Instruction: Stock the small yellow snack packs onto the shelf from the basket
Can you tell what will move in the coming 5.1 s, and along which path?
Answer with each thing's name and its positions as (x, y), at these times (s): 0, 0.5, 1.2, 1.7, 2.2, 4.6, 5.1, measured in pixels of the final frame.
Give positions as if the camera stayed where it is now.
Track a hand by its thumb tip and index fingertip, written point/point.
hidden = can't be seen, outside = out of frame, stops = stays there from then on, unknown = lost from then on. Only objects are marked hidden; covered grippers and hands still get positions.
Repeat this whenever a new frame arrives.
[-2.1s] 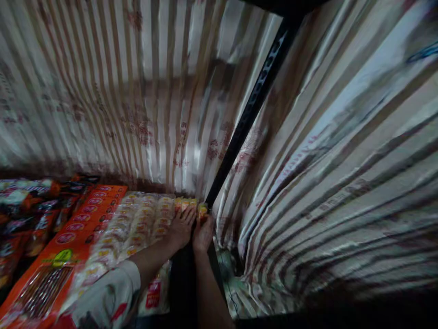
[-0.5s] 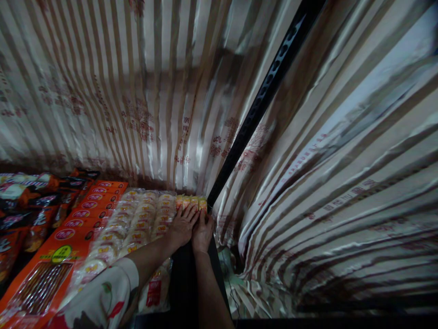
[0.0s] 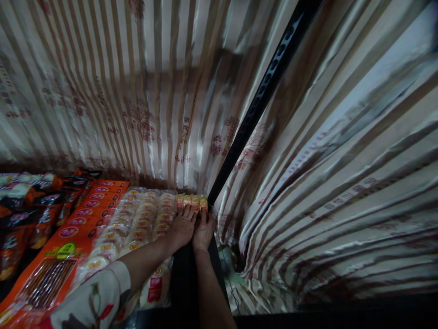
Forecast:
left hand: (193, 224)/(196, 214) (193, 225)/(196, 216) (194, 226)/(197, 220) (191, 244)/(197, 235) (191, 285)/(198, 270) outside outside
right hand: (201, 219)/(203, 209) (201, 219)/(202, 210) (200, 222)/(201, 212) (198, 240)/(196, 229) (196, 275)/(192, 259) outside outside

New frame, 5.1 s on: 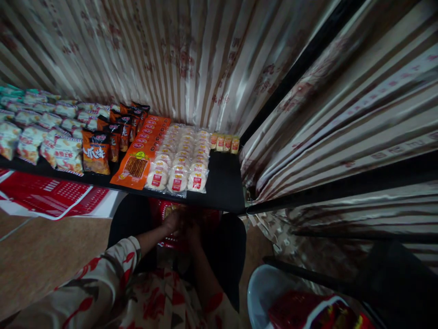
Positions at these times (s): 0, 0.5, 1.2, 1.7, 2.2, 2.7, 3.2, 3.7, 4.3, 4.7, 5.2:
small yellow snack pack: hidden hidden (192, 219) (196, 222) (199, 222) (200, 220) (201, 216) (204, 212) (210, 207) (216, 199) (221, 191)
left hand: (181, 218)/(185, 216) (182, 212)/(185, 213) (183, 216)/(185, 215) (188, 215)/(189, 212) (191, 217)/(194, 212) (191, 222)/(193, 215) (189, 219)/(193, 216) unknown
right hand: (187, 223)/(185, 219) (186, 222)/(185, 220) (199, 217)/(196, 219) (207, 218)/(200, 218) (209, 216)/(202, 221) (210, 216)/(206, 214) (213, 214)/(210, 207) (216, 215)/(213, 209) (215, 213)/(214, 205) (214, 208)/(218, 198) (218, 198)/(222, 191)

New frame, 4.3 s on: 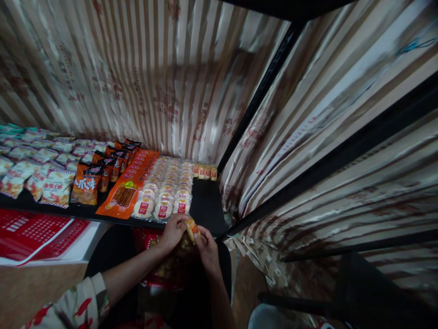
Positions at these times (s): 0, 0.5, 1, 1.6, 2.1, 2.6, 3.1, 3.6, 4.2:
small yellow snack pack: (192, 229) (198, 222) (202, 214) (204, 194) (205, 183) (201, 180) (200, 177) (198, 175) (197, 174)
left hand: (183, 224)/(189, 220) (192, 216)/(199, 214) (197, 211)/(204, 208) (200, 195)/(203, 190) (196, 188)/(199, 183) (198, 186)/(202, 186) (197, 185)/(197, 186) (196, 183)/(198, 181) (195, 183)/(197, 183)
right hand: (196, 234)/(196, 228) (196, 230)/(200, 221) (200, 221)/(203, 215) (201, 197)/(205, 195) (203, 186)/(207, 185) (200, 182)/(204, 181) (199, 180)/(203, 178) (199, 181)/(201, 176) (199, 181)/(200, 175)

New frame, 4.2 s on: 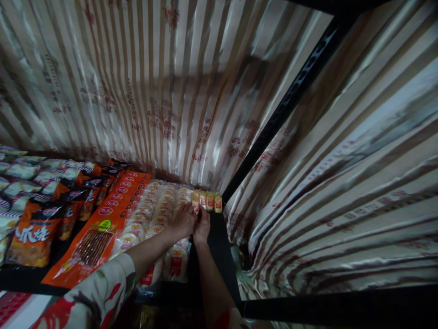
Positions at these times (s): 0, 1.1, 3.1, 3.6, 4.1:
right hand: (198, 215)/(200, 206) (204, 240)/(203, 232) unknown

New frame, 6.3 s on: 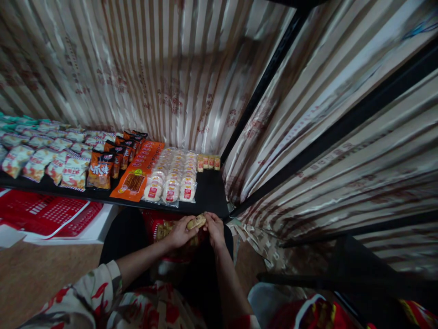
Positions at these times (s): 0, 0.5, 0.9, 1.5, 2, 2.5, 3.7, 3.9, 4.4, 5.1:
small yellow snack pack: (196, 222) (197, 220) (196, 218) (198, 221) (202, 212) (206, 202) (211, 186) (212, 184) (213, 176) (211, 167)
left hand: (196, 229)/(197, 219) (194, 227)/(196, 217) (196, 220)/(196, 219) (199, 209)/(195, 216) (205, 199)/(200, 207) (210, 192)/(205, 198) (208, 184)/(209, 184) (209, 183)/(211, 183) (209, 177)/(208, 176) (204, 176)/(206, 175)
right hand: (205, 212)/(205, 215) (205, 212)/(203, 217) (208, 211)/(203, 214) (207, 211)/(201, 213) (199, 213)/(203, 203) (204, 204)/(209, 198) (209, 193)/(213, 186) (211, 191)/(214, 183) (211, 178)/(216, 175) (210, 169)/(215, 167)

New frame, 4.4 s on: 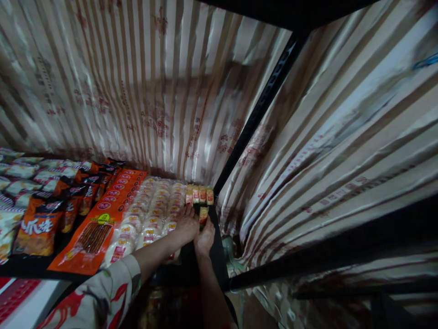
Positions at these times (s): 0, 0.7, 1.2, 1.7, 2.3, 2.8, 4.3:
small yellow snack pack: (203, 215) (202, 201) (199, 199) stops
left hand: (197, 222)/(197, 217) (191, 219)/(194, 214) (192, 220)/(193, 215) (192, 220)/(194, 214) (192, 220)/(195, 213) (192, 219)/(194, 214) (198, 258)/(200, 247)
right hand: (201, 222)/(207, 216) (199, 206)/(206, 202) (198, 204)/(202, 202) (198, 206)/(200, 201) (198, 208)/(200, 200) (199, 210)/(200, 200) (202, 248)/(198, 240)

